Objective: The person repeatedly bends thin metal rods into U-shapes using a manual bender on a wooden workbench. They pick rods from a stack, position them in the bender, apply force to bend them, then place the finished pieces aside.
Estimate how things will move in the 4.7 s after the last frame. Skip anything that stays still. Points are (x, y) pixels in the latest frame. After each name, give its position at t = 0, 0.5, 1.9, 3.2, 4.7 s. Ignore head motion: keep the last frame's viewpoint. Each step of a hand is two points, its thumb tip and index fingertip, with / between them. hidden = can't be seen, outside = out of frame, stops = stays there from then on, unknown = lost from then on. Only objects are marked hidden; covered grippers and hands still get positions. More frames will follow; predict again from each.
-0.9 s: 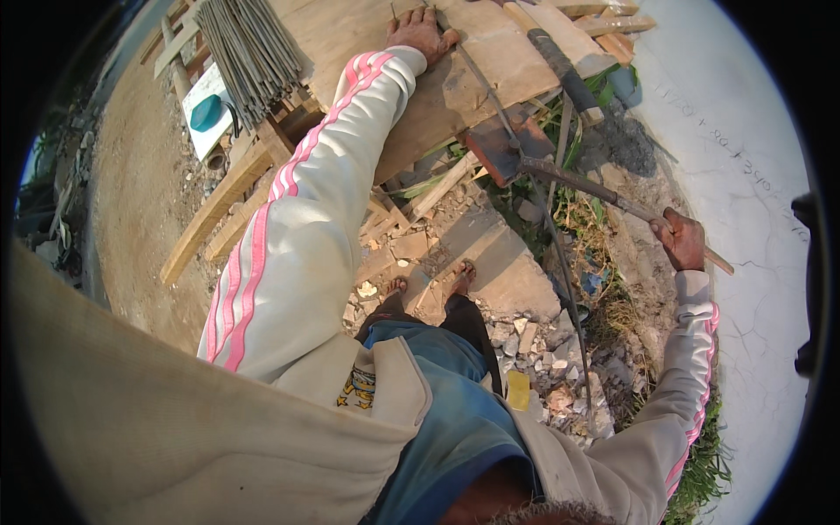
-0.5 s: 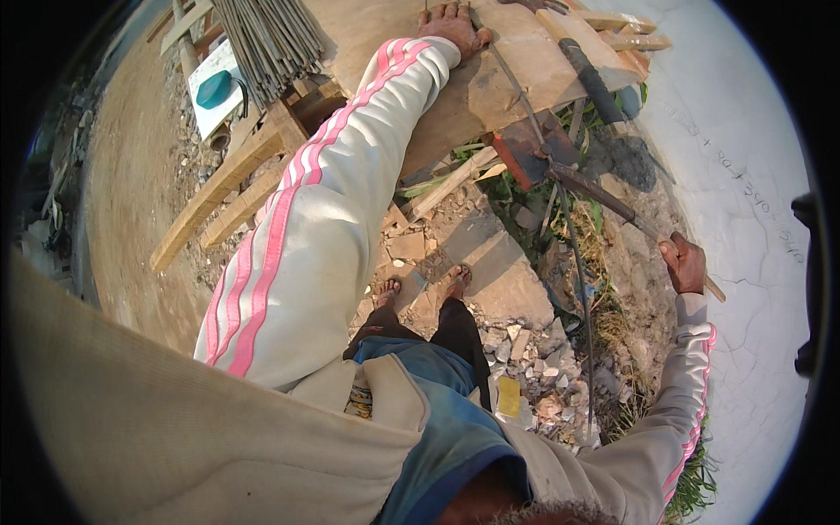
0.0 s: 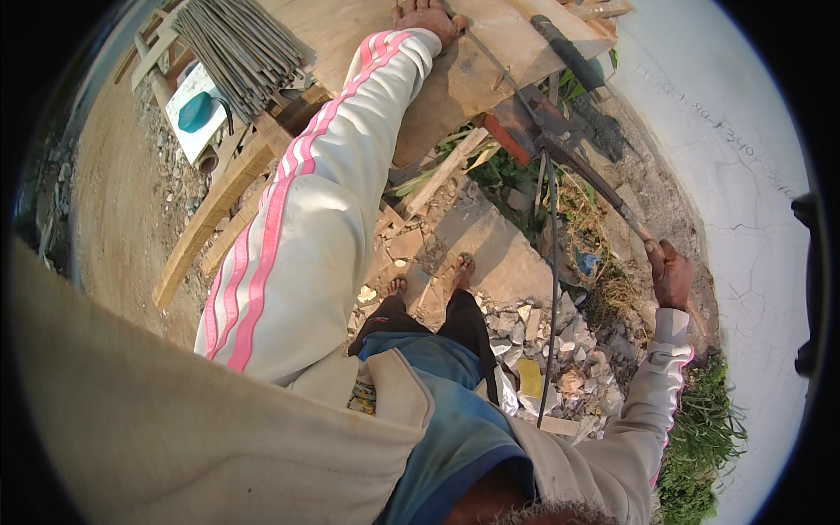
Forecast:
thin metal rod: (546, 144) (555, 151) (478, 146) (531, 134) (517, 101)
long metal rebar bending lever: (622, 209) (618, 233) (571, 245) (601, 237) (620, 170)
left hand: (467, 20)/outside (474, 14)/outside (314, 292)/(330, 290) (344, 248)/(345, 246) (317, 219)/(305, 223)
right hand: (646, 243)/(657, 252) (627, 272)/(638, 285) (564, 308)/(573, 325) (533, 283)/(530, 299) (610, 244)/(616, 247)

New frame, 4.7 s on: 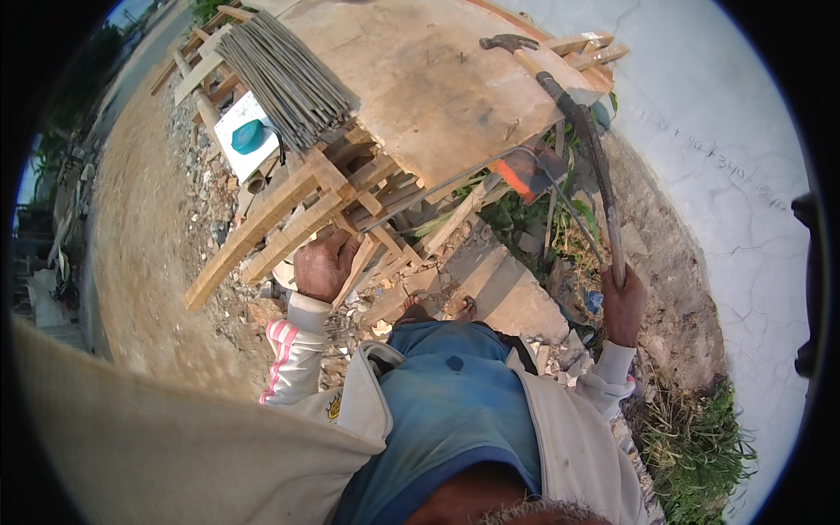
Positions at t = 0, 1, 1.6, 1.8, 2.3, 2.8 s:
thin metal rod: (524, 150) (509, 136) (520, 144) stops
long metal rebar bending lever: (610, 203) (614, 205) (614, 222) (610, 218) (617, 205) (620, 211)
left hand: (358, 241)/(347, 244) (444, 177)/(438, 154) (501, 144)/(498, 135) stops
right hand: (603, 267)/(610, 271) (598, 270)/(602, 284) (642, 279)/(650, 281) (646, 253)/(658, 259) (646, 219)/(654, 216) (649, 225)/(655, 218)

